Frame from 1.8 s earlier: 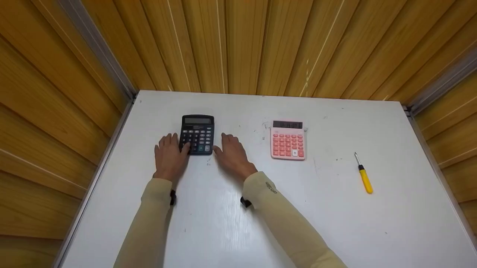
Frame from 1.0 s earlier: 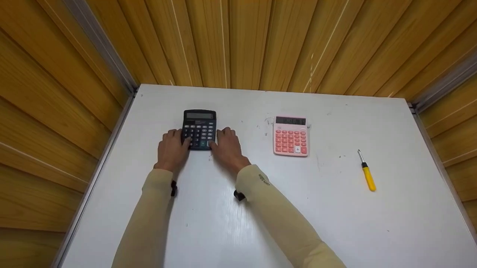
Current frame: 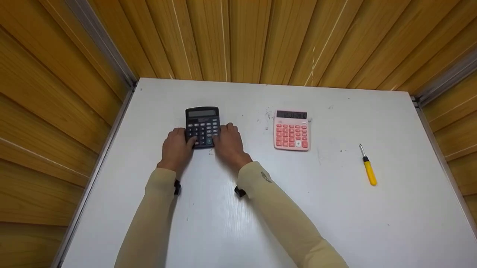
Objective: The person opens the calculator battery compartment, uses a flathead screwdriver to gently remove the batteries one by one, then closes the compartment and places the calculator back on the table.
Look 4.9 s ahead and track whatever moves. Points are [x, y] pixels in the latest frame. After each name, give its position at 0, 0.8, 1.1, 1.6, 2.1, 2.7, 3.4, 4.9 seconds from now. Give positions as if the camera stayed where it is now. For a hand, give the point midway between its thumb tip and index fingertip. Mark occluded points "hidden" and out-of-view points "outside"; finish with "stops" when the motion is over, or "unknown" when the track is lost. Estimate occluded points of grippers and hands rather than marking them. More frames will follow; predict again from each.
black calculator: [203, 127] [212, 135] [214, 136] [219, 140] [224, 144] [233, 152] [245, 158] [249, 160]
left hand: [194, 136] [204, 143] [205, 144] [208, 148] [212, 151] [221, 159] [231, 164] [234, 165]
right hand: [221, 134] [233, 136] [235, 139] [239, 144] [245, 149] [254, 157] [265, 165] [272, 162]

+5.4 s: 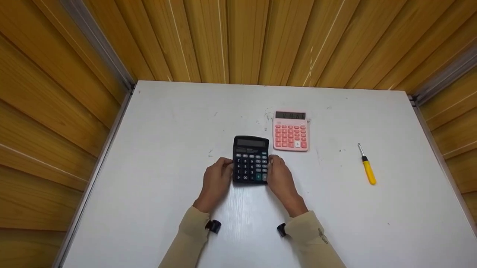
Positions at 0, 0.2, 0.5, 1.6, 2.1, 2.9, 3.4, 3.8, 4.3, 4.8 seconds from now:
black calculator: [250, 160] [253, 158] [253, 158] [256, 155] [257, 153] [258, 150] [260, 153] [264, 149] [265, 152] [267, 156]
left hand: [237, 165] [239, 163] [241, 163] [251, 166] [254, 168] [260, 166] stops
right hand: [273, 163] [274, 162] [272, 164] [263, 160] [263, 159] [265, 157] [269, 156] [267, 155] [274, 155] [280, 156]

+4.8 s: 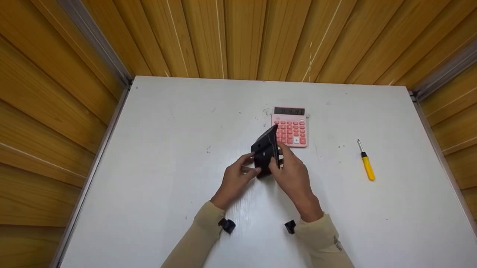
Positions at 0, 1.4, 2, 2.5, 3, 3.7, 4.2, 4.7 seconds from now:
black calculator: [265, 152] [266, 156] [262, 163] [259, 166] stops
black battery cover: hidden [262, 145] [259, 151] [260, 155] stops
left hand: [262, 163] [259, 173] [252, 171] [250, 173] [247, 173] stops
right hand: [279, 152] [282, 160] [280, 168] [280, 173] [279, 172] [279, 172] [279, 171] [277, 160]

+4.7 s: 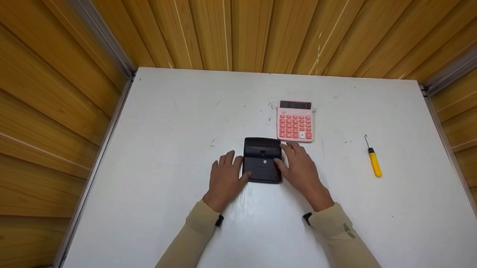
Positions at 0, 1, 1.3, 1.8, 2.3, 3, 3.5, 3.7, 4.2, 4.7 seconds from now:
right hand: [282, 155] [266, 152] stops

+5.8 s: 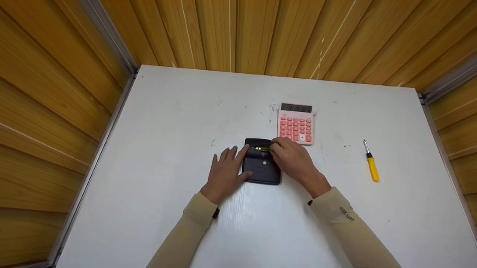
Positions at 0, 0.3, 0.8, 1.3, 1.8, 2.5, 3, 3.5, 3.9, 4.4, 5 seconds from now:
black battery cover: [266, 146] [279, 148] [289, 152] [294, 158] stops
right hand: [275, 151] [284, 154] [294, 159] [302, 163] [302, 164] [302, 164] [311, 159] [337, 150] [356, 151] [372, 155] [378, 164]

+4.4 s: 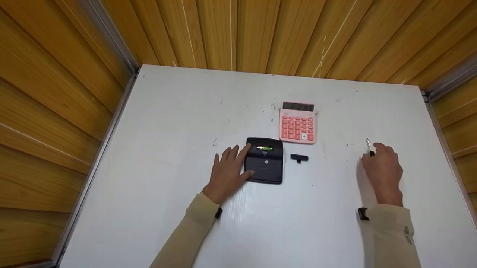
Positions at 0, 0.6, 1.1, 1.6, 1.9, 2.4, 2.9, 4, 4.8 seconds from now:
yellow-handled screwdriver: [372, 153] [373, 158] [373, 158] [373, 158] [373, 159] [369, 154] [357, 147] [315, 147] [299, 152]
right hand: [375, 153] [381, 162] [380, 163] [381, 166] [381, 168] [377, 163] [363, 153] [324, 153] [307, 158]

